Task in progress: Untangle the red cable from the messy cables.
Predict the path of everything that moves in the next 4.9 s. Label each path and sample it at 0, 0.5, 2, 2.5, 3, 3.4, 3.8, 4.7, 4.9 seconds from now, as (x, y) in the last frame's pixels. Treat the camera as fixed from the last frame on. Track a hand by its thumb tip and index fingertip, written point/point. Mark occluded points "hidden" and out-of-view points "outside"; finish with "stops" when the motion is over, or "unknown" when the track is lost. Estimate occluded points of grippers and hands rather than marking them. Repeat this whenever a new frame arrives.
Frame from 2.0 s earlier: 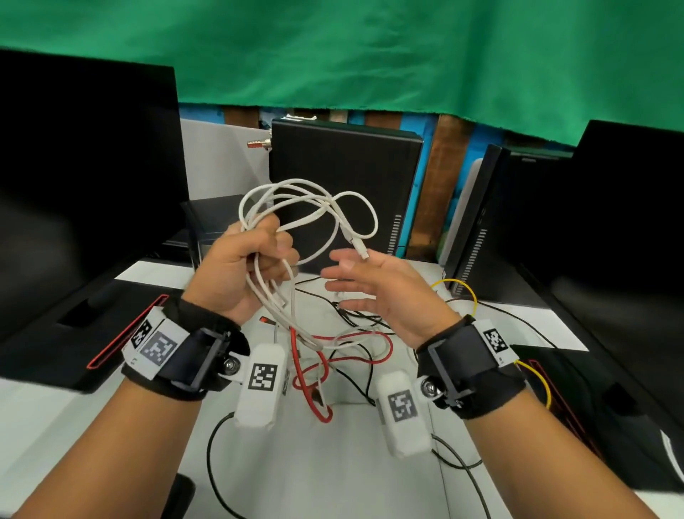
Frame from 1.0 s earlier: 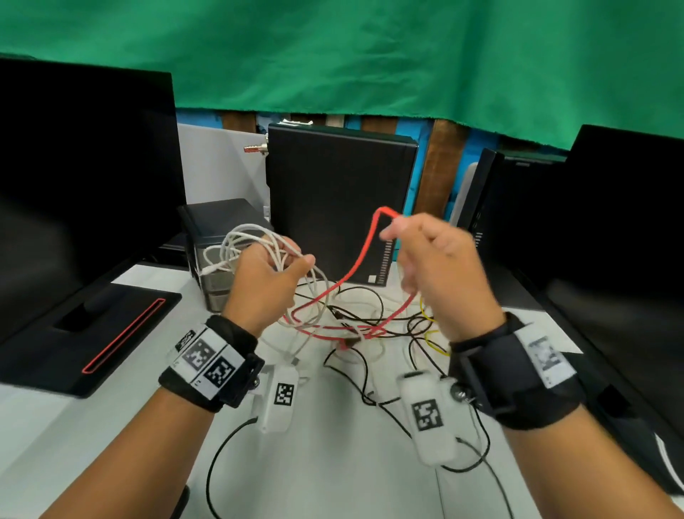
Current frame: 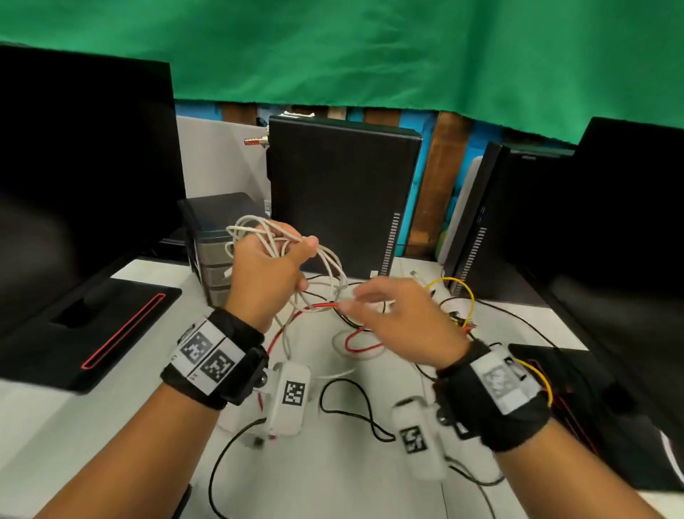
red cable: (337, 310) (511, 203) (407, 358) stops
white USB cable: (283, 257) (257, 255) (320, 277) (296, 260) (271, 256) (332, 281) (345, 285) (296, 273) (299, 272)
grayish-white cable: (305, 268) (281, 266) (358, 274) (374, 240) (380, 263) (354, 293) (370, 283) (387, 276) (388, 287)
left hand: (310, 237)/(301, 242) (286, 235)/(278, 241) (323, 238)/(331, 259) (286, 217)/(299, 235) (261, 210)/(273, 226) (345, 258)/(355, 242) (342, 268)/(368, 261) (285, 224)/(300, 232) (286, 220)/(300, 227)
right hand: (336, 303)/(344, 299) (546, 179)/(526, 197) (361, 261)/(363, 268) (468, 222)/(441, 255) (527, 249)/(515, 277) (369, 304)/(367, 280) (361, 272)/(378, 234) (487, 222)/(485, 225) (519, 240)/(512, 232)

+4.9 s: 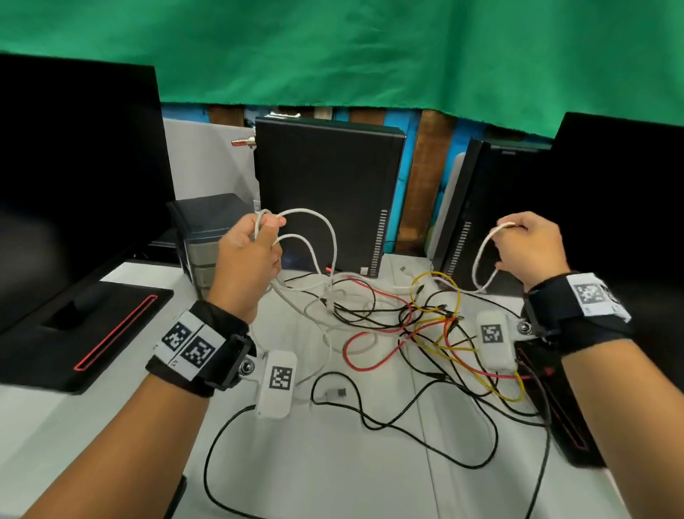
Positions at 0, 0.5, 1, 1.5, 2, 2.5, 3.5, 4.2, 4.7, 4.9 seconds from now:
white USB cable: (286, 268) (318, 283) (334, 306) (319, 298) (350, 270) (339, 298) (335, 356) (351, 283) (322, 296) (289, 296)
grayish-white cable: (374, 280) (339, 278) (358, 241) (475, 229) (372, 287) (405, 223) (444, 276) (415, 272) stops
left hand: (272, 217)/(286, 224) (320, 240)/(333, 233) (347, 283)/(347, 255) (316, 259)/(318, 265) (353, 223)/(358, 225) (331, 238)/(336, 238) (342, 377)/(329, 333) (367, 259)/(370, 266) (319, 270)/(313, 313) (276, 292)/(287, 322)
right hand: (499, 231)/(492, 224) (311, 309)/(321, 293) (398, 216)/(400, 236) (513, 189)/(510, 203) (372, 258)/(381, 269) (460, 210)/(453, 234) (487, 249)/(481, 259) (346, 311)/(369, 285) (323, 285)/(322, 282) (319, 280)/(315, 273)

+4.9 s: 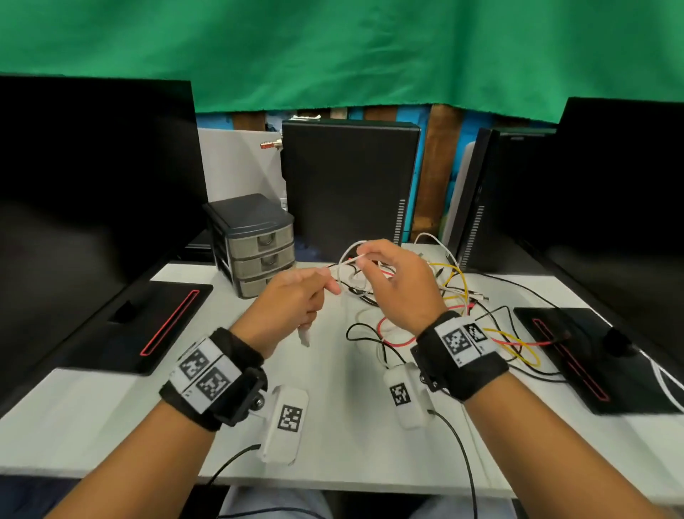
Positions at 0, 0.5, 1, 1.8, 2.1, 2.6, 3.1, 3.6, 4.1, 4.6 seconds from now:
white USB cable: (337, 273) (301, 313) (295, 305) (310, 279) (285, 269) (301, 271) (267, 283) (279, 249) (304, 266) (272, 266)
left hand: (326, 270)/(338, 295) (278, 230)/(290, 250) (276, 253)/(297, 263) (306, 257)/(330, 293) (268, 227)/(305, 229) (301, 249)/(326, 282) (260, 226)/(290, 251) (261, 222)/(302, 232) (298, 246)/(333, 276) (269, 234)/(297, 261)
right hand: (361, 258)/(356, 253) (307, 322)/(307, 339) (296, 299)/(290, 322) (322, 253)/(320, 267) (295, 287)/(295, 315) (313, 242)/(308, 257) (281, 317)/(279, 339) (312, 288)/(300, 303) (333, 220)/(324, 238) (280, 307)/(277, 328)

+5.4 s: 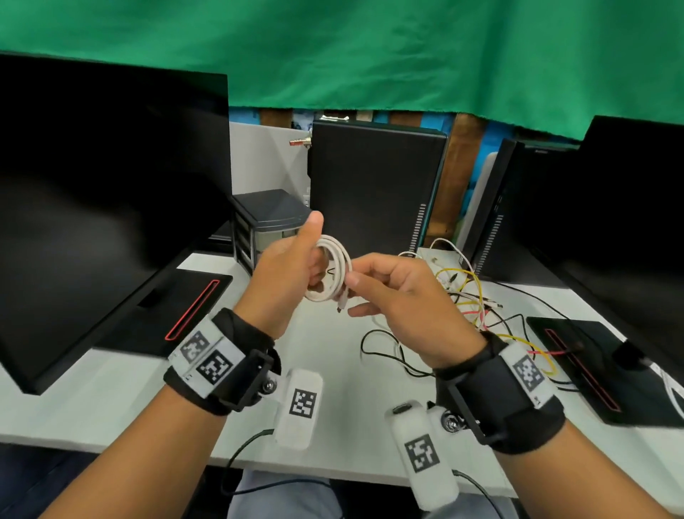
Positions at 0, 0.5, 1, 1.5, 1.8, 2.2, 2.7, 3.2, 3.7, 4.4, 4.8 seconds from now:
white USB cable: (330, 270) (337, 261) (335, 273) (349, 284) (337, 266) (358, 273) (350, 280) (364, 282) (363, 268) (358, 275) (364, 273)
left hand: (321, 214)/(313, 270) (317, 203)/(334, 270) (331, 225)/(333, 274) (355, 249)/(331, 287) (327, 227)/(319, 268) (340, 250)/(355, 275) (336, 242)/(338, 275) (352, 241)/(365, 277) (351, 240)/(374, 262) (347, 237)/(353, 271) (348, 241)/(372, 267)
right hand: (349, 273)/(331, 278) (358, 247)/(342, 247) (347, 266)/(327, 277) (368, 290)/(365, 306) (375, 283)/(370, 297) (366, 253)/(349, 254) (361, 256)/(359, 265) (365, 252)/(360, 272) (379, 241)/(365, 264) (384, 273)/(380, 282) (382, 252)/(370, 261)

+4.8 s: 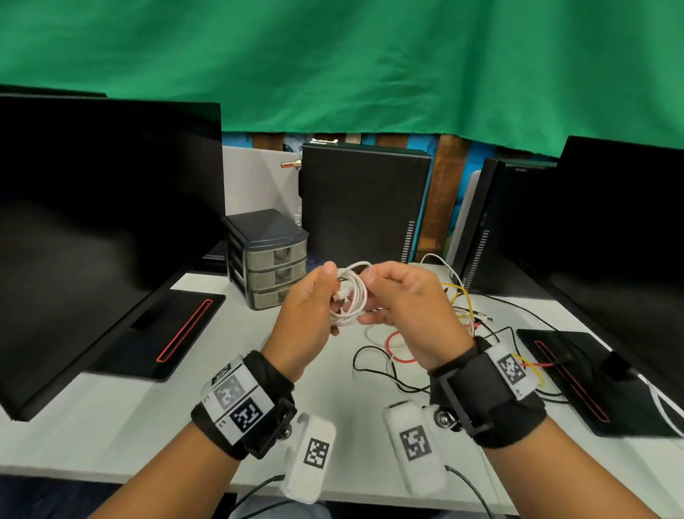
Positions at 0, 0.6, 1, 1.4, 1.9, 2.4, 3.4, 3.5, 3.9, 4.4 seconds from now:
white USB cable: (348, 295) (352, 295) (349, 318) (335, 299) (333, 328) (308, 350) (306, 342) stops
grayish-white cable: (438, 270) (438, 270) (438, 270) (438, 270) (438, 270) (438, 270) (440, 291) (438, 283) (426, 247) (428, 288)
left hand: (332, 264)/(356, 289) (333, 265)/(336, 295) (357, 293)/(350, 316) (332, 270)/(340, 272) (330, 304)/(337, 306) (298, 326)/(290, 322) (413, 321)/(405, 308) (406, 309)/(401, 305) (395, 233)/(395, 243) (385, 253)/(398, 268)
right hand: (365, 274)/(352, 284) (340, 288)/(323, 296) (351, 320)/(353, 315) (345, 291)/(362, 303) (345, 330)/(353, 317) (316, 359)/(324, 350) (427, 323)/(422, 324) (425, 310)/(421, 303) (412, 260)/(409, 268) (413, 325)/(406, 340)

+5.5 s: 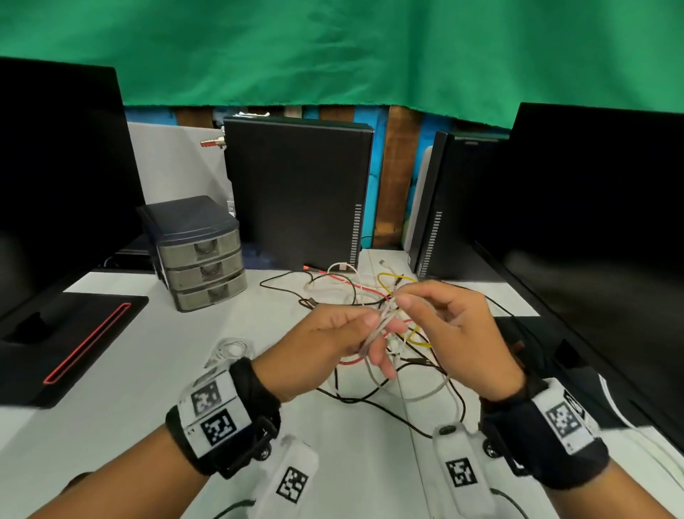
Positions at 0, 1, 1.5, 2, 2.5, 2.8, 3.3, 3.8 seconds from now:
grayish-white cable: (382, 326) (331, 251) (219, 221) (286, 244) (292, 243) (231, 193) (217, 227) (266, 257)
left hand: (371, 312)/(399, 333) (323, 261)/(332, 284) (220, 195)/(255, 186) (295, 224)/(329, 256) (288, 227)/(330, 232) (201, 162)/(256, 164) (251, 225)/(250, 247) (269, 217)/(280, 251)
right hand: (403, 296)/(388, 299) (360, 226)/(356, 236) (269, 291)/(262, 307) (313, 203)/(319, 210) (309, 193)/(319, 202) (300, 220)/(295, 247) (305, 256)/(305, 266) (306, 251)/(295, 264)

